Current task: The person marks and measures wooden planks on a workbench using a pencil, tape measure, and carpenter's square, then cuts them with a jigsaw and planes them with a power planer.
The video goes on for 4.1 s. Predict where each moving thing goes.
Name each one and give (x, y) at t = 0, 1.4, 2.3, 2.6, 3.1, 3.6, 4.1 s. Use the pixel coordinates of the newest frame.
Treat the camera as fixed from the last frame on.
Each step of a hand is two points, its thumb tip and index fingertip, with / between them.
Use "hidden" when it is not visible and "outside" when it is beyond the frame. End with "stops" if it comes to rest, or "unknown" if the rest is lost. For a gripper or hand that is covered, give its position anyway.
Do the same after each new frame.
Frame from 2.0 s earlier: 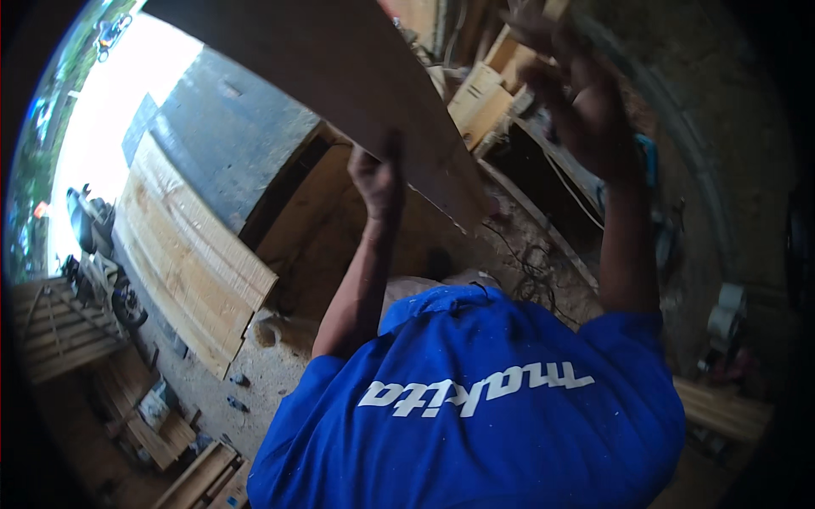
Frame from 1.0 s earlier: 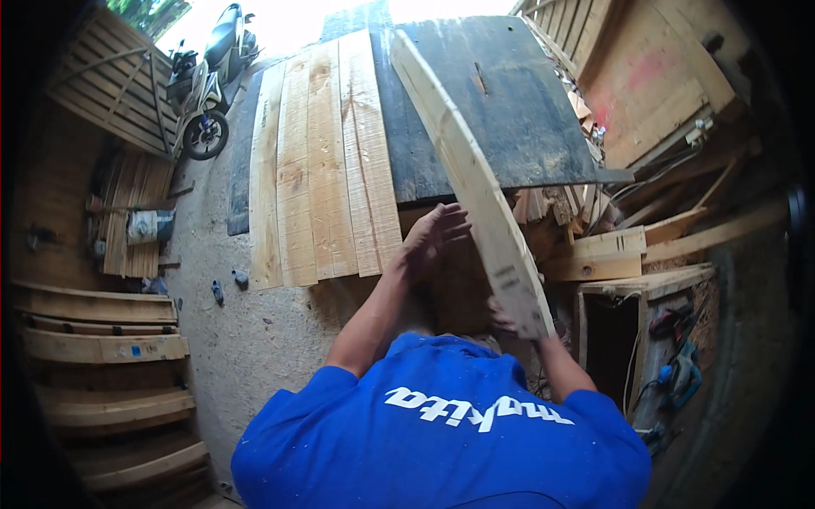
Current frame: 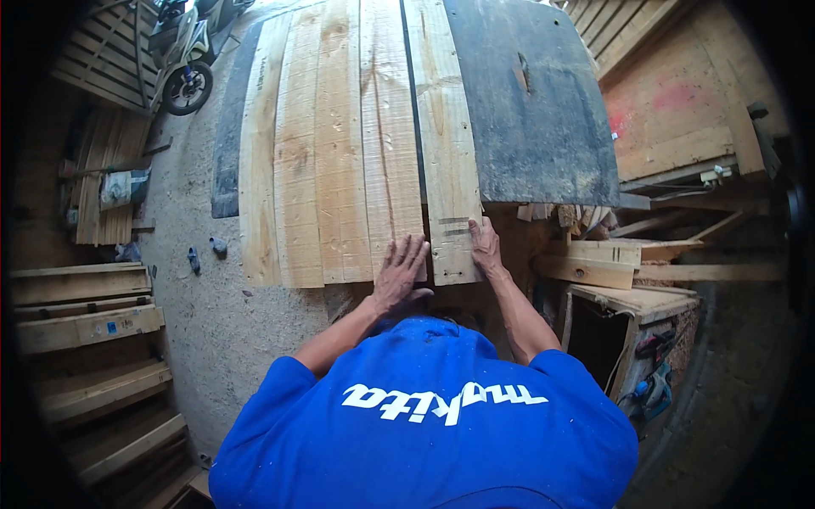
left hand: (431, 293)/(425, 244) (427, 276)/(426, 238) (429, 283)/(413, 236) (400, 290)/(376, 254) (394, 290)/(373, 260) (431, 279)/(431, 242) (413, 275)/(413, 244)
right hand: (470, 219)/(475, 221) (454, 219)/(467, 213) (466, 227)/(474, 232) (475, 220)/(477, 229) (462, 233)/(469, 227) (461, 230)/(468, 224) (472, 247)/(483, 240)

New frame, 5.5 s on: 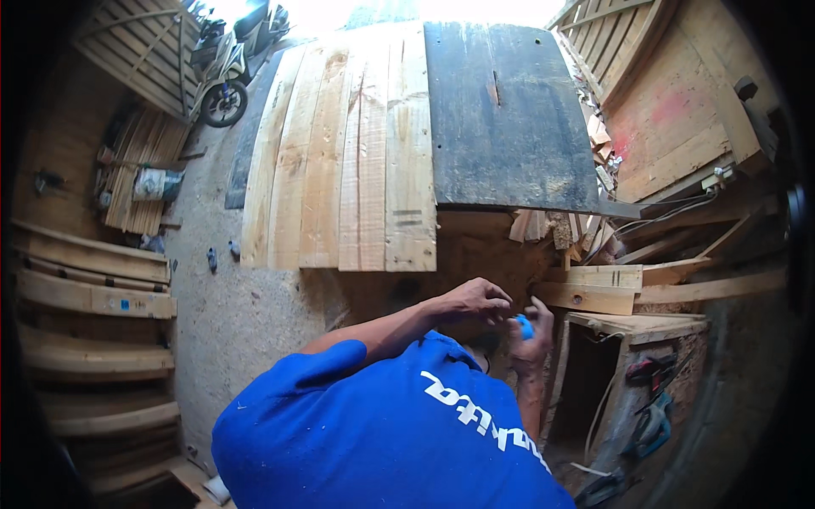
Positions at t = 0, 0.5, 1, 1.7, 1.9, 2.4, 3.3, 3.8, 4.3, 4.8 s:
blue tape measure: (523, 328) (457, 437) (407, 301) (400, 258) (403, 276) (404, 283) (445, 273) (558, 378) (614, 329) (468, 285)
left hand: (507, 307)/(509, 306) (355, 101)/(365, 98) (414, 153)/(404, 125) (410, 175)/(410, 148) (409, 173)/(409, 142) unknown
right hand: (511, 320)/(535, 300) (454, 435)/(454, 430) (423, 309)/(423, 309) (417, 267)/(418, 272) (414, 284)/(415, 289) (412, 289)/(414, 292) (463, 282)/(462, 282) (563, 368)/(557, 376) (592, 328)/(605, 304) (477, 300)/(468, 248)

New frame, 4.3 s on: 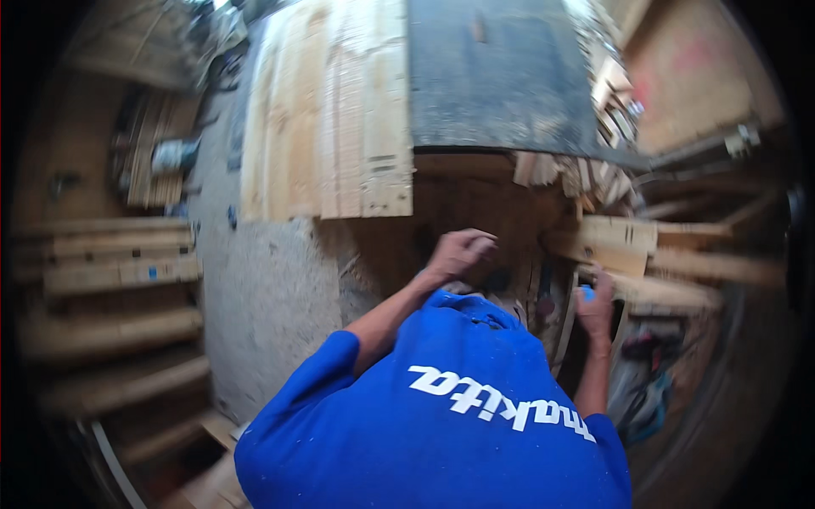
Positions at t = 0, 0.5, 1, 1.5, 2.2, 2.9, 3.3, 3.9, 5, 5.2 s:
blue tape measure: (587, 294) (413, 233) (397, 137) (381, 122) (391, 125) (633, 370) stops
left hand: (488, 243)/(493, 240) (436, 234)/(442, 211) (246, 178)/(245, 177) (247, 180)/(244, 179) (257, 175)/(247, 177) (400, 205)/(388, 182) (383, 211)/(372, 192) (366, 210)/(356, 189) (362, 195)/(343, 187) (351, 226)/(340, 222)
right hand: (581, 287)/(596, 262) (436, 248)/(425, 194) (430, 143)/(433, 141) (408, 136)/(414, 136) (409, 139)/(415, 141) (629, 358)/(627, 367) (637, 381)/(634, 390) (659, 330)/(663, 331) (622, 318)/(623, 315) (656, 378)/(653, 379)

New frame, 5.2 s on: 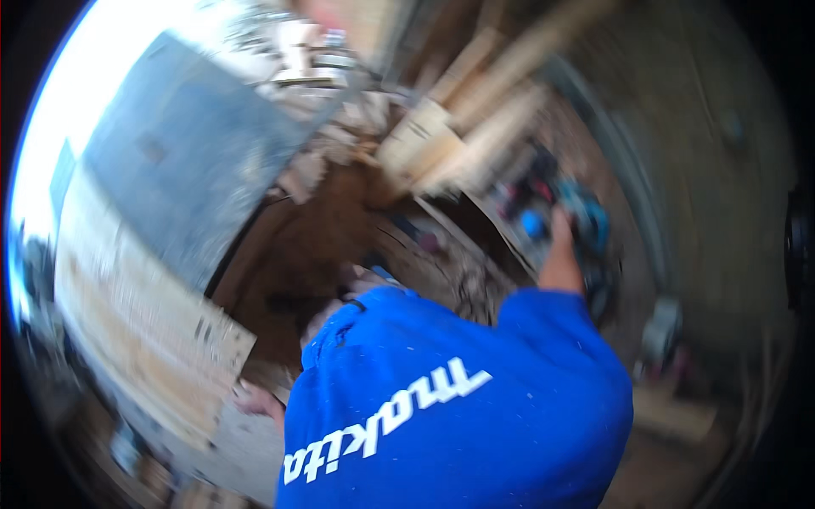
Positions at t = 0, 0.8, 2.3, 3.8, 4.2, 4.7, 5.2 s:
dark pencil: hidden hidden (378, 248) (398, 301) (391, 286) (347, 275) (483, 218)
teal and grey power planer: (583, 214) (583, 214) (583, 214) (583, 214) (583, 214) (570, 261) (555, 283)
left hand: (223, 372)/(214, 377) (268, 292)/(257, 282) (385, 245)/(386, 246) (392, 295)/(399, 297) (381, 277)/(391, 278) (348, 266)/(357, 269) (498, 224)/(494, 230)
right hand: (548, 214)/(547, 216) (522, 228)/(521, 233) (444, 272)/(441, 257) (425, 305)/(418, 296) (485, 270)/(494, 244) (581, 267)/(587, 265) (562, 298)/(559, 290)

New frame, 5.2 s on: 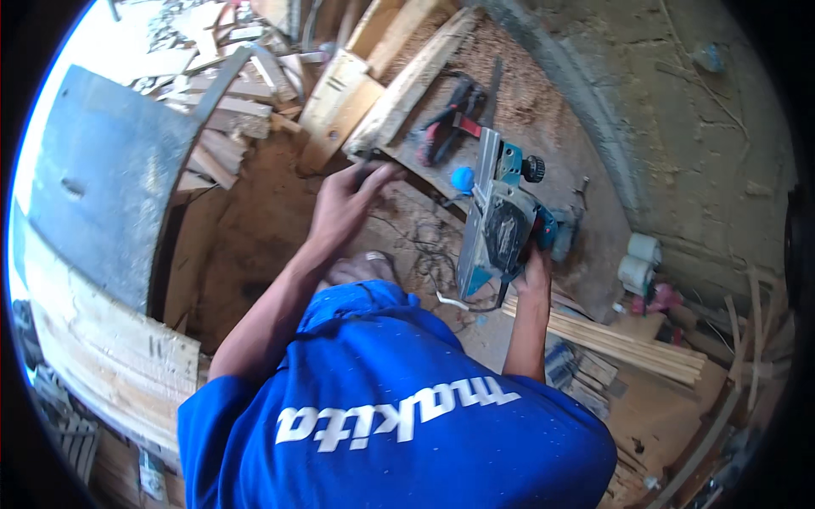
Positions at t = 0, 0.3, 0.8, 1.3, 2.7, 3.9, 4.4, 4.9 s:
dark pencil: (365, 165) (344, 113) (306, 124) (273, 170) (294, 247) (323, 219) (320, 219) (311, 216)
teal and grey power planer: (500, 223) (423, 227) (411, 230) (389, 237) (378, 239) (405, 219) (396, 223) (392, 221)
left hand: (385, 168)/(392, 173) (345, 112)/(383, 144) (307, 125)/(347, 160) (290, 180)/(290, 167) (295, 257)/(303, 281) (324, 228)/(332, 221) (319, 221)/(325, 223) (307, 216)/(319, 214)
right hand: (527, 233)/(524, 222) (457, 241)/(453, 214) (444, 237)/(427, 221) (433, 252)/(431, 232) (416, 270)/(422, 254) (443, 246)/(443, 214) (432, 248)/(435, 227) (427, 251)/(434, 228)

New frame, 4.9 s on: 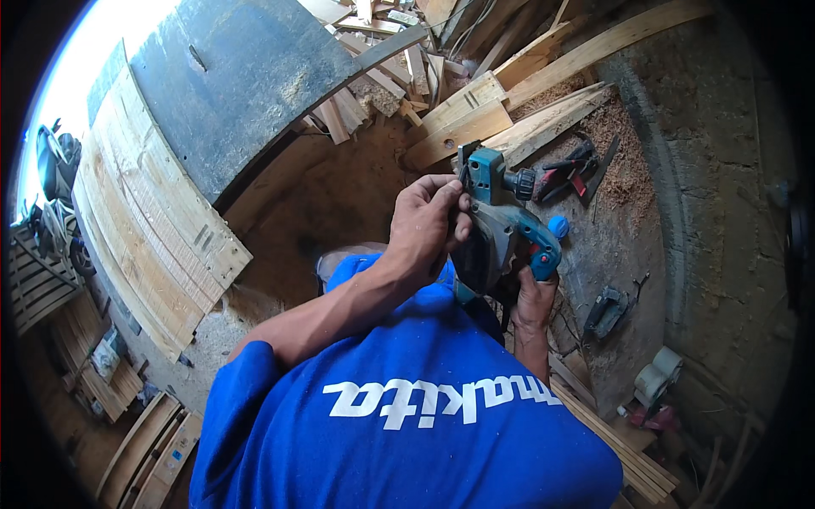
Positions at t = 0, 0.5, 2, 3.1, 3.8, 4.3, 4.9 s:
dark pencil: (461, 182) (464, 184) (445, 180) (491, 212) (489, 196) (337, 176) (297, 189)
teal and grey power planer: (497, 229) (501, 230) (508, 231) (520, 236) (513, 227) (583, 236) (615, 259)
left hand: (460, 181)/(467, 184) (452, 185)/(463, 189) (450, 191)/(444, 184) (490, 213)/(487, 218) (483, 205)/(478, 202) (335, 172)/(341, 165) (293, 189)/(305, 187)
right hand: (520, 264)/(532, 248) (526, 262)/(534, 249) (532, 258)/(536, 248) (531, 262)/(539, 243) (522, 268)/(529, 260) (591, 260)/(592, 265) (612, 255)/(618, 263)

